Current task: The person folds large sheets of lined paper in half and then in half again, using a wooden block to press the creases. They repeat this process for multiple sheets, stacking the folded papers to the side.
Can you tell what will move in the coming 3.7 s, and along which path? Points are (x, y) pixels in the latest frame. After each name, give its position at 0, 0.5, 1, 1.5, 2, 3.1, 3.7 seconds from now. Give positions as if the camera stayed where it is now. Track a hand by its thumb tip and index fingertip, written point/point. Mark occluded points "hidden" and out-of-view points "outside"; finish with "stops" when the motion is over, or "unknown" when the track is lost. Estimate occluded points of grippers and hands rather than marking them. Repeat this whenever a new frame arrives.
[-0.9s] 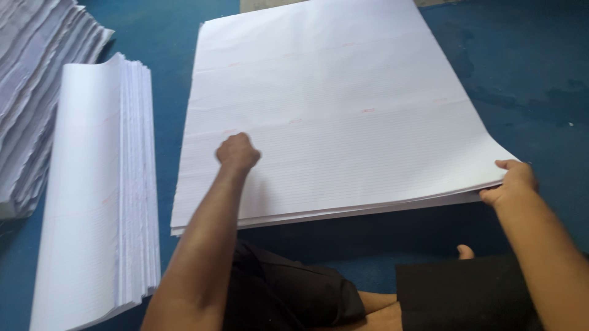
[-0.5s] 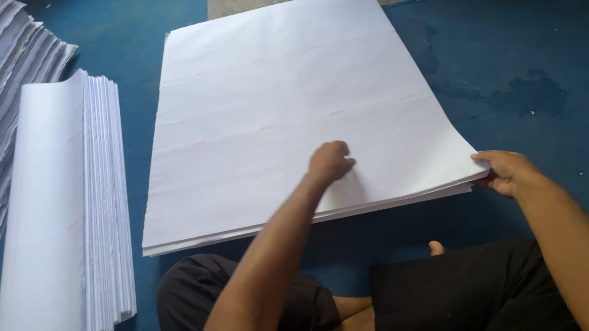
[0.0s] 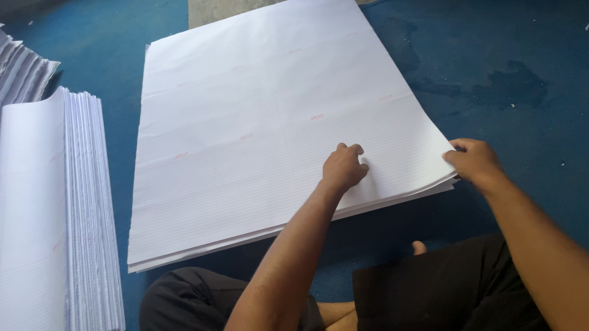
left hand: (364, 170)/(360, 154) (360, 173)/(361, 152) (366, 169)/(370, 153) (386, 170)/(404, 154) (382, 177)/(397, 150) (378, 161)/(367, 140) (376, 160)/(364, 138)
right hand: (446, 155)/(450, 147) (435, 156)/(440, 143) (432, 152)/(436, 141) (437, 160)/(442, 146) (407, 163)/(408, 142) (422, 156)/(425, 140) (440, 160)/(446, 164)

